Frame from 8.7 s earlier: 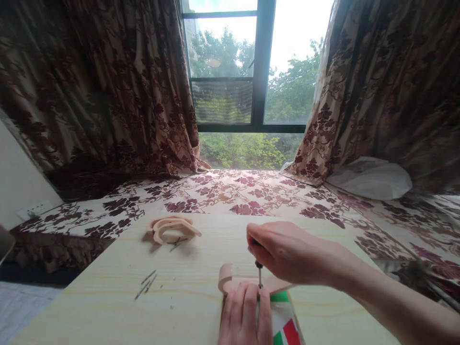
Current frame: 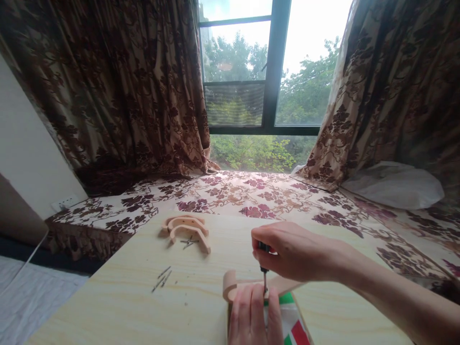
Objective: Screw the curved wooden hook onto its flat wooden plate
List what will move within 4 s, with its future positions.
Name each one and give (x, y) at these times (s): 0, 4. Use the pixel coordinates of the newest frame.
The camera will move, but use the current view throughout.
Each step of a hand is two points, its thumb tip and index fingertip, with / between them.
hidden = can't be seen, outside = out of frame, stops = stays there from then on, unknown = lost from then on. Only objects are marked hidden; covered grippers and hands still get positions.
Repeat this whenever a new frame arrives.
right hand: (265, 254)/(268, 260) (267, 246)/(278, 254)

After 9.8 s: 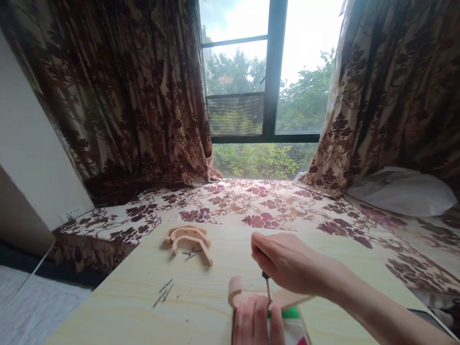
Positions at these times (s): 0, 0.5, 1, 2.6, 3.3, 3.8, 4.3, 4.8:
right hand: (256, 251)/(262, 258) (258, 254)/(263, 258) (262, 258)/(270, 264) (265, 256)/(272, 263) (262, 252)/(270, 257) (269, 259)/(272, 259) (269, 265)/(271, 267) (267, 260)/(268, 263)

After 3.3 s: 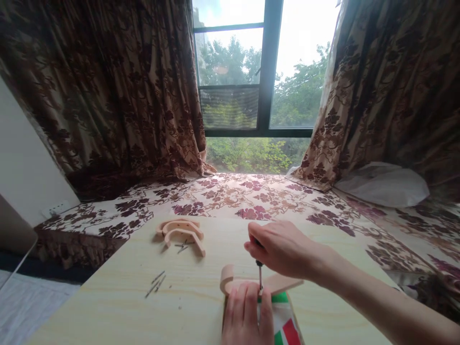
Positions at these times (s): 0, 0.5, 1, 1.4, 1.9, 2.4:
left hand: (254, 306)/(267, 292) (247, 312)/(265, 290) (249, 308)/(266, 290) (253, 305)/(265, 289) (274, 326)/(268, 292) (284, 338)/(268, 290)
right hand: (252, 241)/(260, 245) (258, 247)/(261, 247) (258, 253)/(260, 254) (257, 248)/(257, 251) stops

